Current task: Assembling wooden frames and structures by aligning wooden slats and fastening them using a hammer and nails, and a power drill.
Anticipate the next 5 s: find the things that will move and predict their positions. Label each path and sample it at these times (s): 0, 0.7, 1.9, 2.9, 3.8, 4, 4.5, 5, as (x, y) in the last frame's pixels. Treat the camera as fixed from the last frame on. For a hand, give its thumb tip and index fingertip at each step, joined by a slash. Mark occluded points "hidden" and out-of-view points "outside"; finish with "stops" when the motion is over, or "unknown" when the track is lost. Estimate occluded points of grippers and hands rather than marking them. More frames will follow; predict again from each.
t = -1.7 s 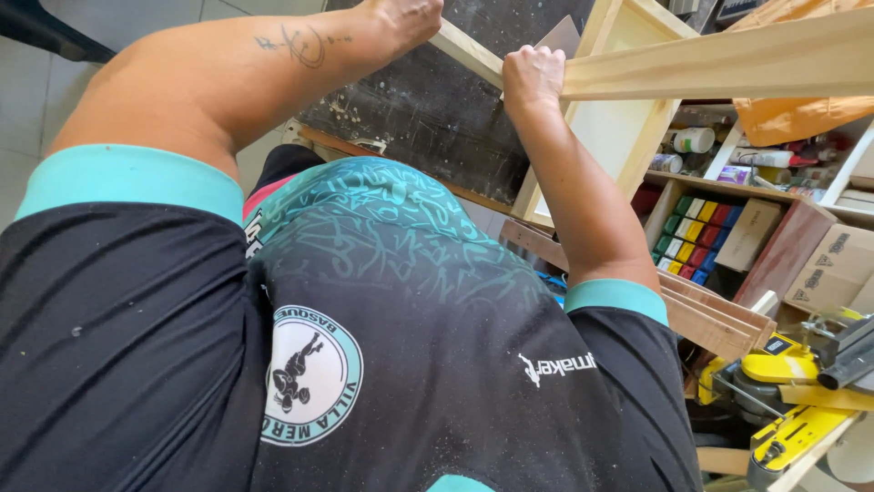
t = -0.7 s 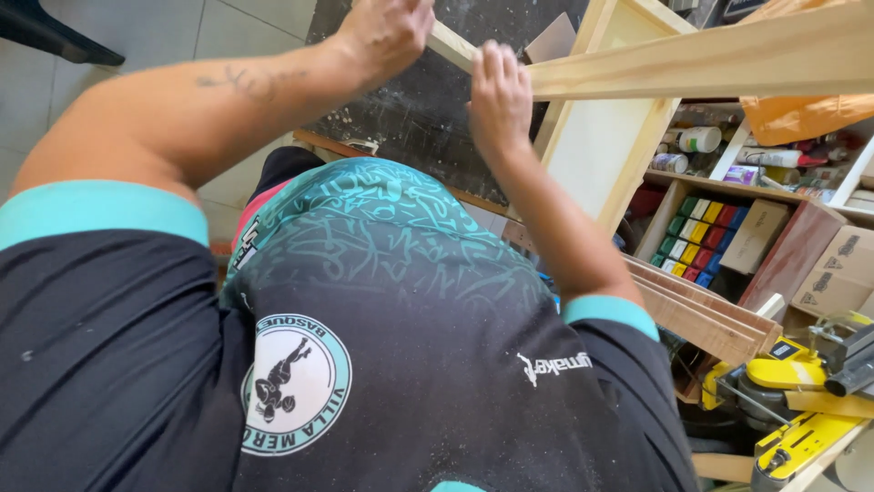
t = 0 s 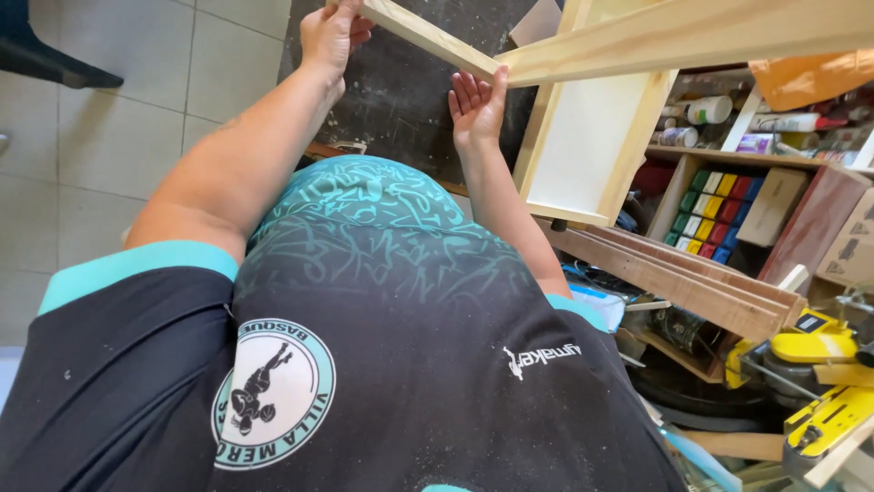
wooden table frame with legs: (615, 44) (602, 49) (613, 50) (605, 55) (614, 47) (610, 44) (599, 48) outside
left hand: outside/(364, 6) (362, 1)/(364, 13) outside (345, 17)/outside outside/(348, 4) outside/(353, 2) (351, 5)/(361, 6) outside
right hand: (506, 71)/(476, 79) (503, 79)/(467, 78) (494, 73)/(500, 65) (464, 100)/(487, 114) (494, 72)/(487, 69) (491, 66)/(484, 64) (470, 57)/(474, 56) (460, 48)/(457, 45)

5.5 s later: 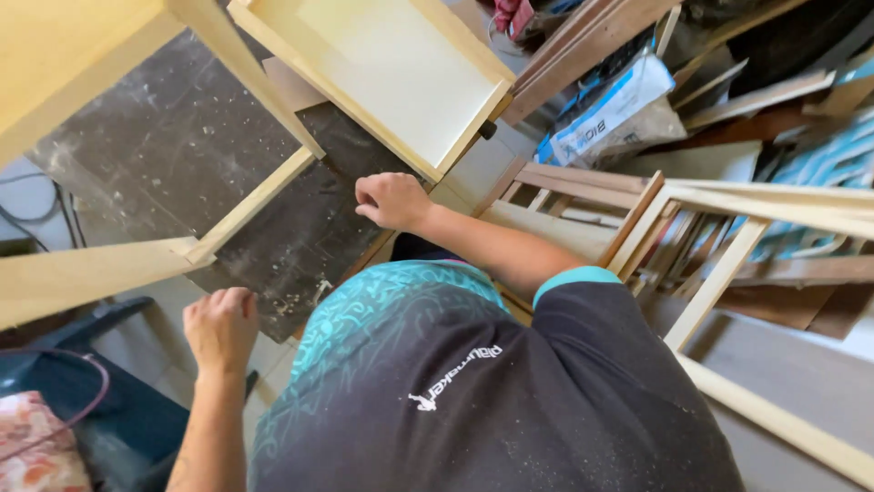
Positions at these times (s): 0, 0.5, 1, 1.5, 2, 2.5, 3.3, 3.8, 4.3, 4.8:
wooden drawer with white bottom: (376, 61) (376, 61) (370, 66) (328, 50) (330, 84) (330, 84) (330, 84) hidden hidden hidden
left hand: (248, 295)/(244, 295) (381, 214)/(380, 210) (409, 147)/(370, 143) (366, 127)/(343, 119) (415, 51)/(409, 34) outside outside outside outside outside
right hand: (354, 209)/(362, 198) (406, 158)/(416, 155) (481, 97)/(488, 82) (467, 84)/(468, 63) (547, 46)/(540, 46) outside outside outside outside outside

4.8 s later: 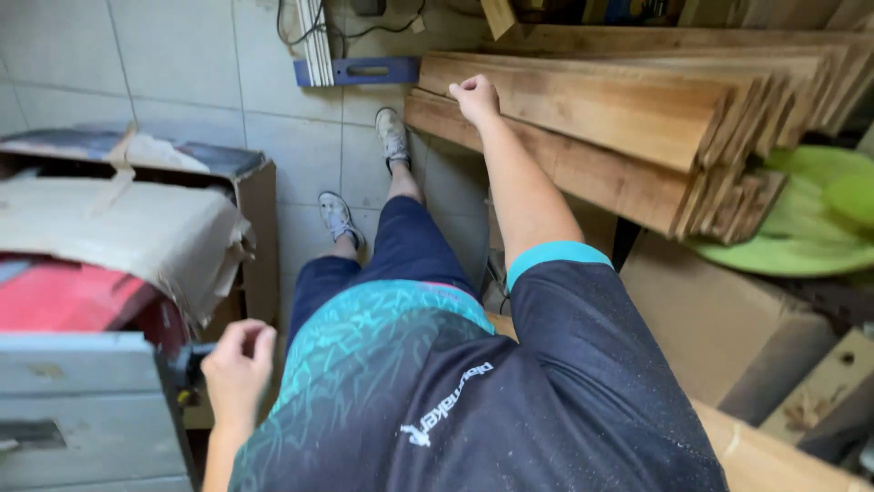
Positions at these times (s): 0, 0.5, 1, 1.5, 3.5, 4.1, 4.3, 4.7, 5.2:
short pine board: (498, 14) (498, 14) (502, 29) (507, 6) (341, 166) (339, 203) (300, 259) (228, 393) outside
short pine board: hidden hidden hidden hidden hidden (361, 127) (280, 262) (199, 393) outside
left hand: (258, 327)/(255, 324) (311, 266)/(306, 266) (314, 262)/(308, 264) (321, 264)/(316, 266) (334, 183)/(332, 173) (325, 208)/(316, 189) (285, 268)/(262, 250) (261, 371)/(214, 363) outside
right hand: (451, 87)/(462, 90) (492, 30)/(501, 40) (502, 27)/(518, 42) (511, 17)/(522, 9) unknown

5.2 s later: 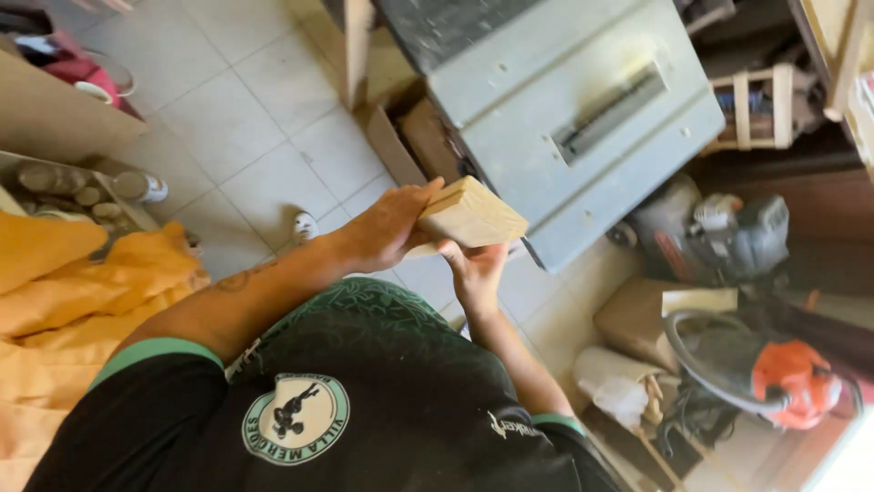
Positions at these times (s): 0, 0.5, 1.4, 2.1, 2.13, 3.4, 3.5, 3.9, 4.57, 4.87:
short pine board: (467, 223) outside outside outside outside outside outside outside outside outside
short pine board: (457, 200) outside outside outside outside outside outside outside outside outside
left hand: (437, 243)/(444, 194) (196, 26)/outside outside outside outside outside outside outside outside outside
right hand: (439, 242)/(485, 195) outside outside outside outside outside outside outside outside outside

